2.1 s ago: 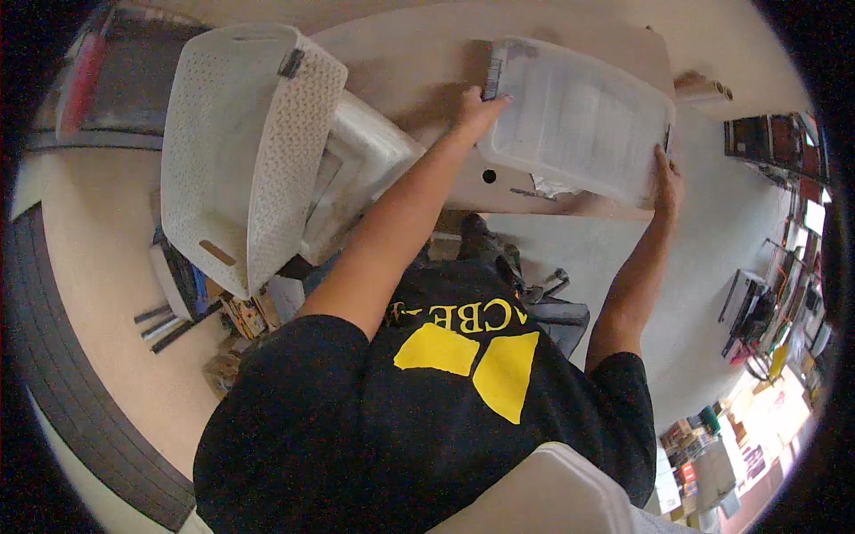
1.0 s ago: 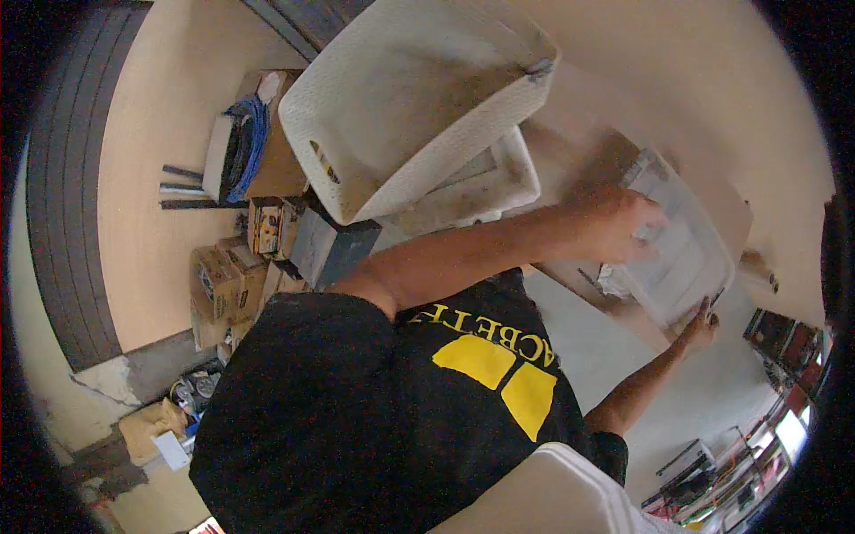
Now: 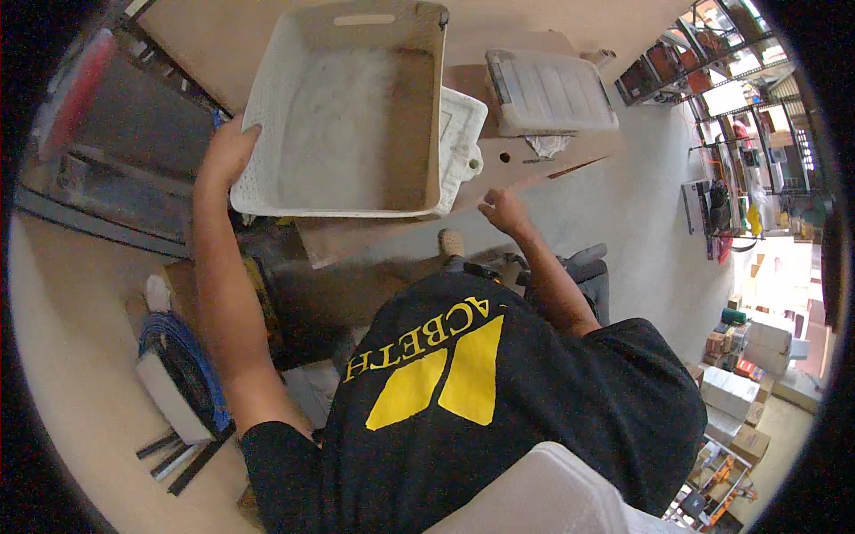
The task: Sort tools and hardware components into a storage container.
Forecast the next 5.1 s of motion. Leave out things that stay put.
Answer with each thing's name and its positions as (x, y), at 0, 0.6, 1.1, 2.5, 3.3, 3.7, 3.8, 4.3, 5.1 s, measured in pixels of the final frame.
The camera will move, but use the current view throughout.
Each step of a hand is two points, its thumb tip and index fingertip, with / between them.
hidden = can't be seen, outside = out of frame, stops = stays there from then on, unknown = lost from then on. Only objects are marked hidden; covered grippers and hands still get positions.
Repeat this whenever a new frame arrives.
translucent lidded storage box: (550, 93) (550, 93) (544, 92) (544, 98) (543, 95) (543, 93) (541, 93) (540, 93) (551, 113)
white perforated plastic basket: (347, 117) (326, 121) (389, 110) stops
small tan scrap of twine: hidden hidden hidden (324, 62) (359, 17) outside outside outside hidden
left hand: (255, 126)/(254, 118) (266, 186)/(261, 164) (373, 169)/(313, 152) (312, 68)/(301, 69) (354, 20)/(355, 25) outside outside outside (550, 50)/(535, 47)
right hand: (482, 205)/(490, 199) (556, 152)/(560, 152) (603, 103)/(618, 109) (597, 102)/(605, 115) (596, 99)/(602, 115) (594, 100)/(602, 116) (593, 100)/(601, 115) (593, 99)/(600, 114) (605, 136)/(603, 140)

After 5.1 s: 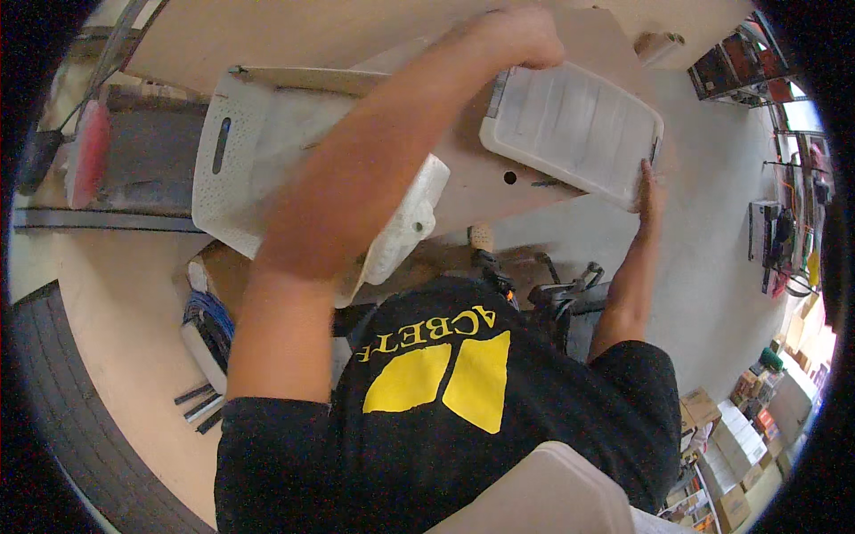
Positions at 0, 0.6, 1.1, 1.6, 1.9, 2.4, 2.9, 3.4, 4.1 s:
translucent lidded storage box: (574, 131) (584, 132) (675, 156) (266, 141) (276, 142) (261, 154) (273, 157) (298, 166) (286, 141)
left hand: (552, 57)/(536, 52) (506, 71)/(488, 72) outside (152, 80)/(173, 70) (187, 91)/(199, 83) (173, 100)/(189, 95) (175, 109)/(189, 102) (193, 94)/(201, 82) (173, 93)/(183, 77)
right hand: (651, 162)/(650, 162) (641, 183)/(635, 186) (735, 325)/(752, 312) (676, 305)/(664, 185) (472, 197)/(492, 131) (406, 184)/(422, 148) (427, 183)/(444, 152) (459, 157)/(466, 123) (513, 120)/(495, 79)

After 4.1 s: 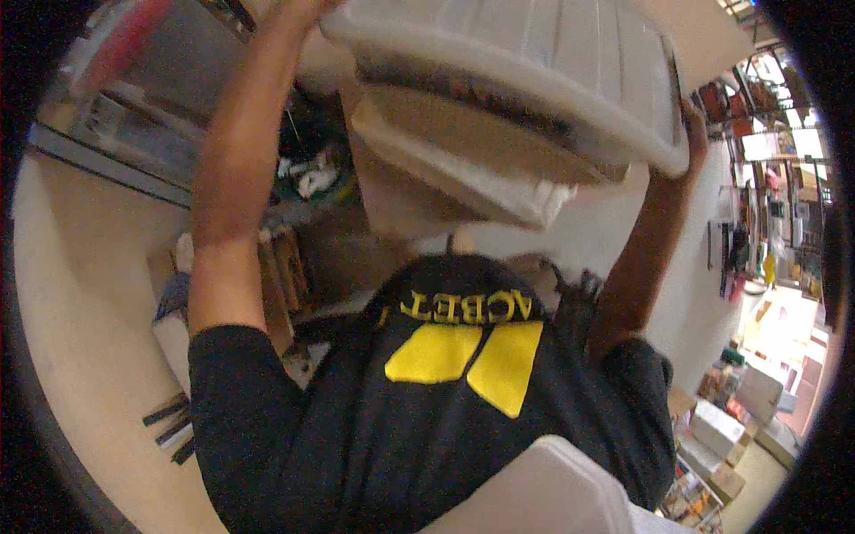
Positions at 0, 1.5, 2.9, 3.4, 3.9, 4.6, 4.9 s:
translucent lidded storage box: (521, 69) (515, 72) (527, 78) (498, 79) (517, 84) (301, 84) (170, 105)
white perforated plastic basket: (481, 136) (481, 136) (481, 136) (481, 136) (481, 136) (462, 147) hidden
left hand: outside outside/(373, 5) outside outside (377, 5)/(393, 8) (362, 23)/(379, 42) (234, 50)/(257, 43)
right hand: (688, 119)/(670, 97) (649, 113)/(636, 105) (583, 58)/(581, 45) (588, 12)/(599, 21) (544, 30)/(526, 34) (308, 34)/(319, 37) (265, 43)/(286, 43)

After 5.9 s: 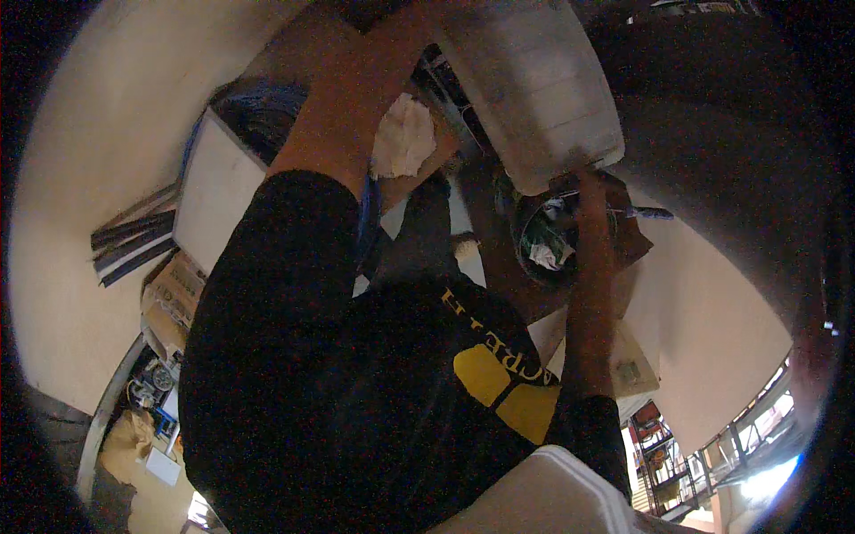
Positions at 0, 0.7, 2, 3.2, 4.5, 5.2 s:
translucent lidded storage box: (532, 87) (507, 72) (532, 132) stops
white styrofoam box: (625, 367) (625, 367) (625, 367) (576, 390) (604, 285) (581, 288)
left hand: outside (431, 2)/outside (623, 330)/(620, 307) (599, 362)/(601, 320) (651, 199)/(636, 149) (599, 192)/(579, 109)
right hand: (574, 170)/(576, 157) (523, 174)/(520, 154) (577, 440)/(571, 442) (591, 407)/(594, 391) (643, 329)/(633, 300) (630, 300)/(622, 273)

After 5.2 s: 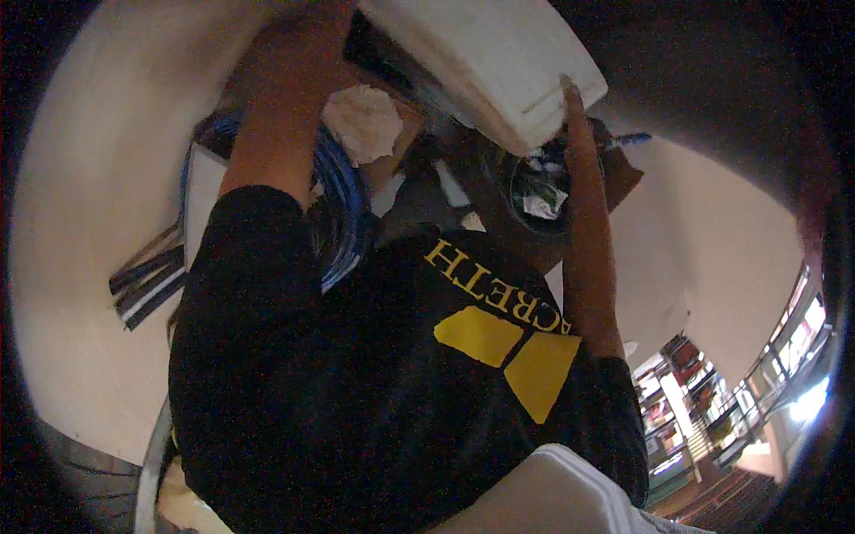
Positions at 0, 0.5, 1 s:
white styrofoam box: (488, 64) (507, 71) (482, 61)
left hand: outside (439, 26)/outside (341, 244)/(332, 236)
right hand: (574, 84)/(564, 81) (547, 121)/(553, 108) (504, 208)/(503, 201)

